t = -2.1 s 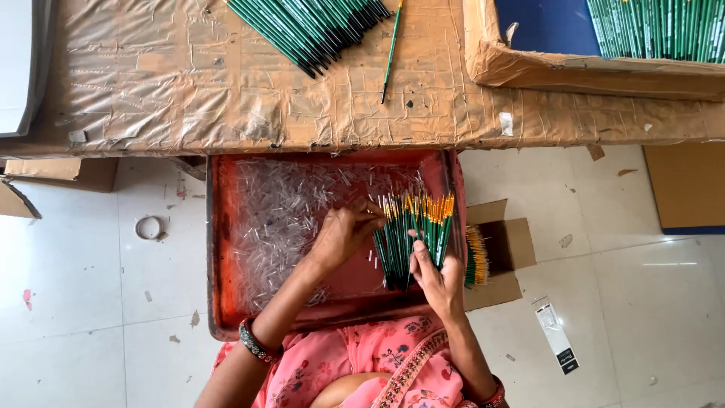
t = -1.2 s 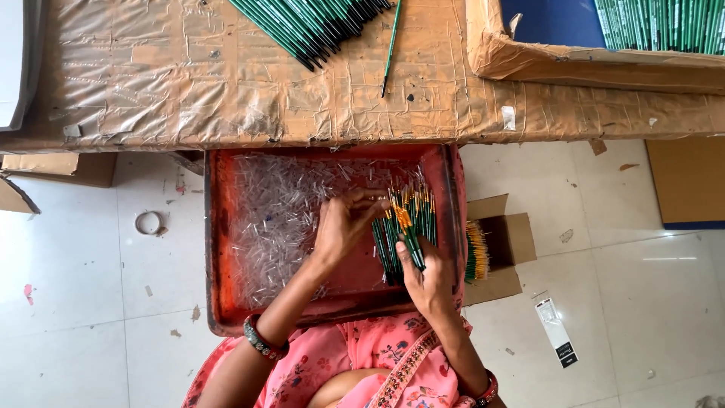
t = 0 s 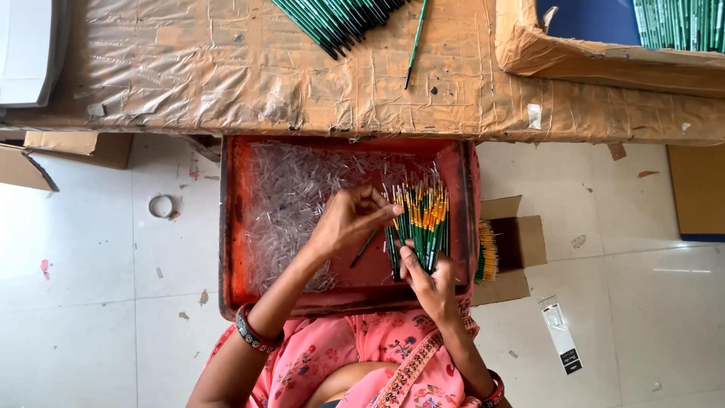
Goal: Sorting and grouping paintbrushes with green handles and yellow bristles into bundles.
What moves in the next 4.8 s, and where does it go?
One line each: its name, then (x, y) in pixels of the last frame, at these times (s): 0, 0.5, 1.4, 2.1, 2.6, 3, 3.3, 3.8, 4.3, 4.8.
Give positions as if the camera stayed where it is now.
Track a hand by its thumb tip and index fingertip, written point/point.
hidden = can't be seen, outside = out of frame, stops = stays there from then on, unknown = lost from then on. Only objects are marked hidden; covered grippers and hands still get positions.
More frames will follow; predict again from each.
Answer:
bundle of green paintbrushes: (426, 240) (448, 223) (434, 228) (447, 243) (448, 253) (434, 272) (435, 261) (444, 230) (441, 245) (434, 247)
left hand: (396, 209)/(384, 213) (307, 224)/(309, 219) (333, 202)/(342, 194) (390, 201)/(403, 197) (404, 220)/(400, 218) (405, 217)/(397, 217) (394, 214)/(392, 209) (392, 216)/(391, 192) (388, 195)/(395, 179) (396, 211)/(393, 216)
right hand: (405, 251)/(400, 245) (431, 230)/(429, 220) (421, 238)/(407, 232) (414, 256)/(412, 254) (412, 257)/(412, 252) (406, 252)/(413, 249) (405, 254)/(409, 247) (428, 239)/(420, 229) (412, 259)/(409, 258) (408, 256)/(397, 251)

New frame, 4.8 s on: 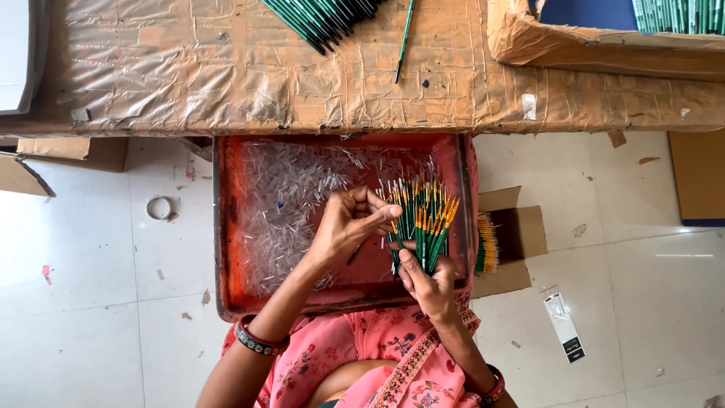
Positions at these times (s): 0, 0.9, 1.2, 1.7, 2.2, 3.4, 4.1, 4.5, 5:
bundle of green paintbrushes: (431, 244) (444, 253) (444, 216) (440, 216) (422, 221) (437, 224) (433, 242) (423, 230) (438, 242)
left hand: (391, 208)/(388, 213) (416, 239)/(404, 238) (341, 179)/(341, 172) (322, 189)/(324, 191) (320, 195)/(341, 192) (397, 220)/(404, 212) (391, 201)/(398, 198) (386, 206)/(393, 204) (381, 196)/(396, 193)
right hand: (405, 254)/(394, 248) (418, 256)/(407, 248) (433, 222)/(433, 210) (432, 221)/(432, 216) (412, 231)/(399, 233) (424, 237)/(411, 238) (410, 247)/(402, 249) (413, 245)/(401, 243) (410, 254)/(412, 261)

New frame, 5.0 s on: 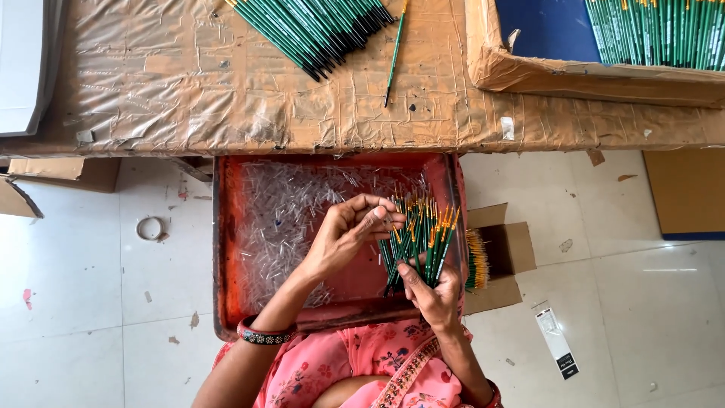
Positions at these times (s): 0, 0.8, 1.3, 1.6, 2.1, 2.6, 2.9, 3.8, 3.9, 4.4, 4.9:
bundle of green paintbrushes: (431, 254) (425, 251) (423, 252) (419, 239) (426, 252) (403, 247) (422, 242) (420, 253) (405, 247) (417, 247) (422, 255)
green paintbrush with yellow bristles: hidden hidden (398, 245) (378, 268) (378, 268) (378, 268) (378, 268) hidden hidden hidden hidden
green paintbrush with yellow bristles: hidden hidden hidden hidden hidden hidden hidden (401, 252) (392, 256) (360, 272) (360, 272)
left hand: (375, 210)/(390, 207) (378, 219)/(389, 212) (387, 222)/(392, 213) (370, 224)/(369, 215) (384, 222)/(398, 219) (380, 221)/(384, 213) (376, 231)/(377, 225) (389, 224)/(394, 223) (380, 217)/(382, 214) (381, 224)/(387, 217) (389, 227)/(397, 227)
right hand: (404, 266)/(406, 273) (403, 263)/(400, 262) (400, 259)/(397, 259) (407, 250)/(402, 239) (403, 263)/(394, 268) (394, 257)/(393, 256) (411, 254)/(399, 246) (401, 264)/(394, 266) (395, 259)/(397, 253) (406, 261)/(395, 262) (402, 268)/(399, 270)

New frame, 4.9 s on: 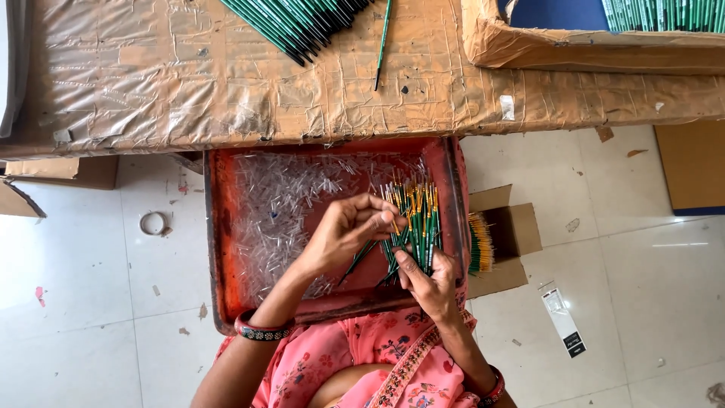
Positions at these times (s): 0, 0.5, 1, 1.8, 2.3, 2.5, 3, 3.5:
bundle of green paintbrushes: (421, 240) (403, 231) (412, 238) (416, 220) (401, 230) (389, 229) (404, 225) (420, 239)
left hand: (385, 213)/(395, 213) (365, 207)/(365, 193) (373, 204)/(385, 199) (341, 202)/(341, 197) (309, 225)/(315, 224) (310, 224)/(312, 228) (318, 231)/(320, 231) (375, 210)/(387, 208)
right hand: (401, 254)/(398, 256) (393, 245)/(389, 236) (398, 252)/(399, 258) (411, 231)/(411, 229) (389, 242)/(382, 238) (379, 248)/(373, 245) (403, 231)/(388, 234) (397, 257)/(398, 258)

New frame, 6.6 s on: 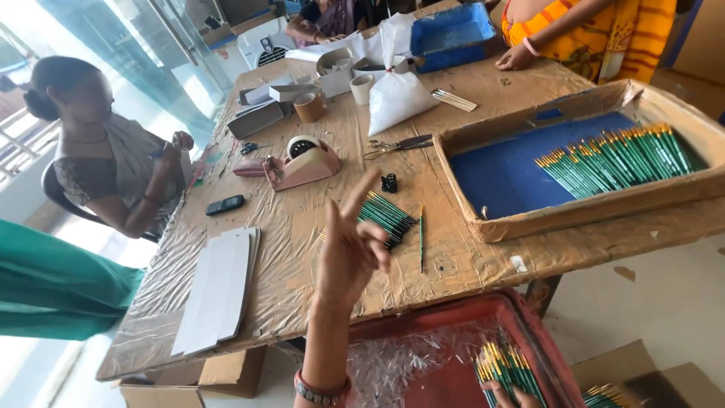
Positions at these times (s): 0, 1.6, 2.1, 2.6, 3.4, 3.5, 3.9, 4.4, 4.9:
bundle of green paintbrushes: (498, 380) hidden (501, 363) (493, 374) (527, 364) (525, 361) (516, 371) (520, 390) (496, 376)
green paintbrush with yellow bristles: hidden hidden hidden hidden hidden hidden hidden (461, 352) (445, 354)
left hand: (323, 203)/(373, 177) (429, 333)/(428, 327) (380, 361)/(379, 359) (416, 355)/(413, 349) (424, 374)/(418, 368) (422, 369)/(423, 361) (446, 361)/(450, 355) (455, 342)/(467, 339) (463, 367)/(462, 355)

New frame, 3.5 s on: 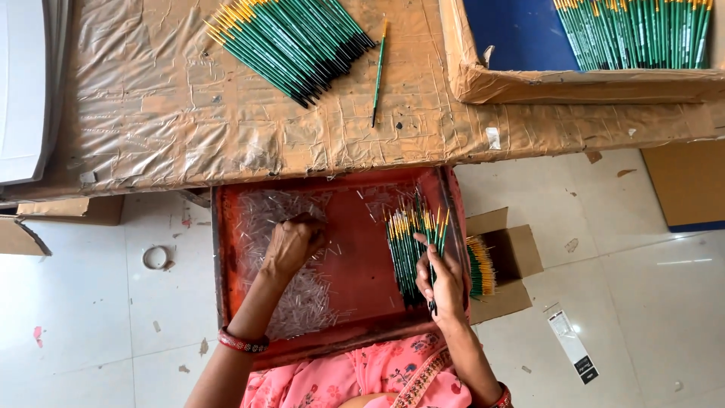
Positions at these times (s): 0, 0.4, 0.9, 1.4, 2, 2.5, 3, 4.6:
bundle of green paintbrushes: (433, 241) (423, 252) (426, 273) (406, 260) (426, 281) (406, 261) (425, 280) (397, 250)
green paintbrush with yellow bristles: hidden hidden (407, 275) (388, 283) (388, 283) (388, 283) (388, 283) hidden
green paintbrush with yellow bristles: hidden hidden hidden hidden (399, 270) (379, 278) (379, 278) hidden
left hand: (318, 236)/(321, 227) (351, 237)/(355, 228) (374, 229)/(389, 224) (368, 242)/(368, 229) (371, 230)/(386, 225) (372, 240)/(370, 224) (378, 238)/(389, 235) (342, 205)/(345, 202)
right hand: (433, 247)/(416, 239) (417, 264)/(406, 263) (412, 281)/(397, 285) (401, 272)/(397, 263) (402, 283)/(389, 288) (399, 271)/(399, 257) (402, 282)/(391, 288) (379, 259)/(378, 252)

